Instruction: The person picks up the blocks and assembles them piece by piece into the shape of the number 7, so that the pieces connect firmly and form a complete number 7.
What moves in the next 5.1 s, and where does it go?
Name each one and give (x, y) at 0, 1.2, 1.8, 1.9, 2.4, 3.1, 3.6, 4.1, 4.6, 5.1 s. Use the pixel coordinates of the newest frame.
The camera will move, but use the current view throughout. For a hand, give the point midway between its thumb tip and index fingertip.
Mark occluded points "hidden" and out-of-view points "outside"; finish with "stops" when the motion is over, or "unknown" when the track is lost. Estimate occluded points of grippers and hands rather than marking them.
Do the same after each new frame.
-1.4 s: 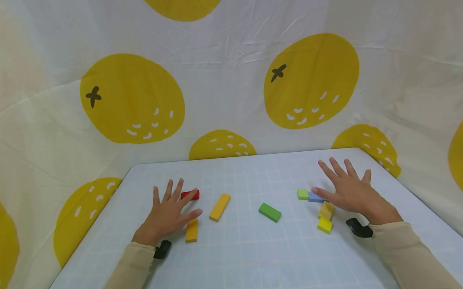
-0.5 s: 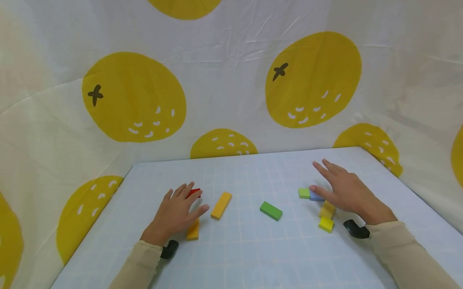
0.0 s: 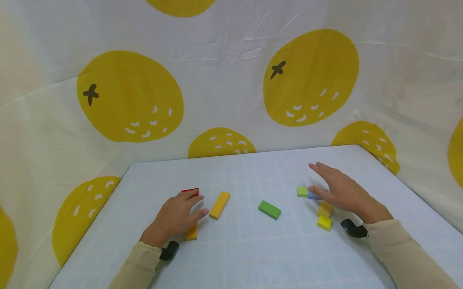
left hand: (203, 207) (212, 211) (216, 209) (217, 209) (219, 208) (221, 204) (221, 206) (219, 209) stops
right hand: (312, 179) (299, 190) (286, 198) (283, 199) (275, 208) (275, 210) stops

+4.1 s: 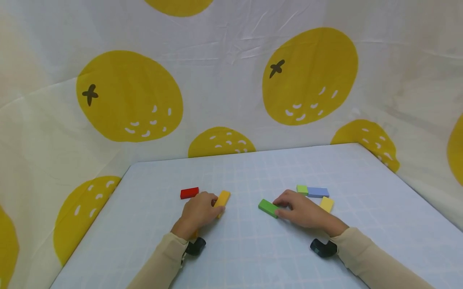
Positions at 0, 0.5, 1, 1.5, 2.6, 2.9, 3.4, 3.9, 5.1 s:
long orange-yellow block: (221, 203) (221, 203) (221, 203) (221, 203) (221, 202) (220, 200) (221, 203) (224, 214) (232, 224)
left hand: (219, 208) (219, 208) (219, 209) (219, 209) (218, 209) (217, 208) (219, 203) (224, 209) (234, 221)
right hand: (274, 211) (274, 211) (274, 211) (274, 211) (274, 212) (274, 212) (274, 212) (274, 211) (263, 209)

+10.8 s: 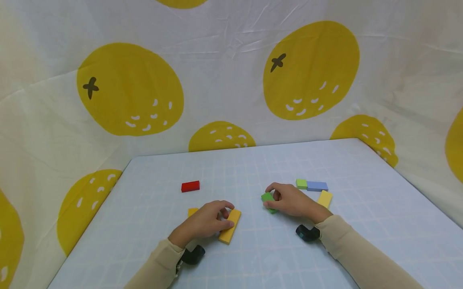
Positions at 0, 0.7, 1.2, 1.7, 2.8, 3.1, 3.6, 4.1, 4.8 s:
left hand: (234, 220) (234, 219) (232, 218) (233, 220) (232, 219) (226, 213) (209, 201) (196, 197) (191, 202)

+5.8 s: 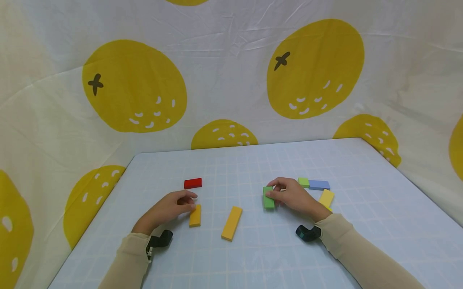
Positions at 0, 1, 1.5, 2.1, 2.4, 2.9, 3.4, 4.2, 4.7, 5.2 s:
green rectangular block: (268, 197) (269, 195) (268, 195) (268, 195) (265, 195) (262, 196) (255, 196) (247, 195) (244, 195) (243, 196)
right hand: (266, 193) (268, 190) (267, 190) (266, 189) (264, 191) (262, 191) (255, 190) (247, 189) (244, 189) (243, 191)

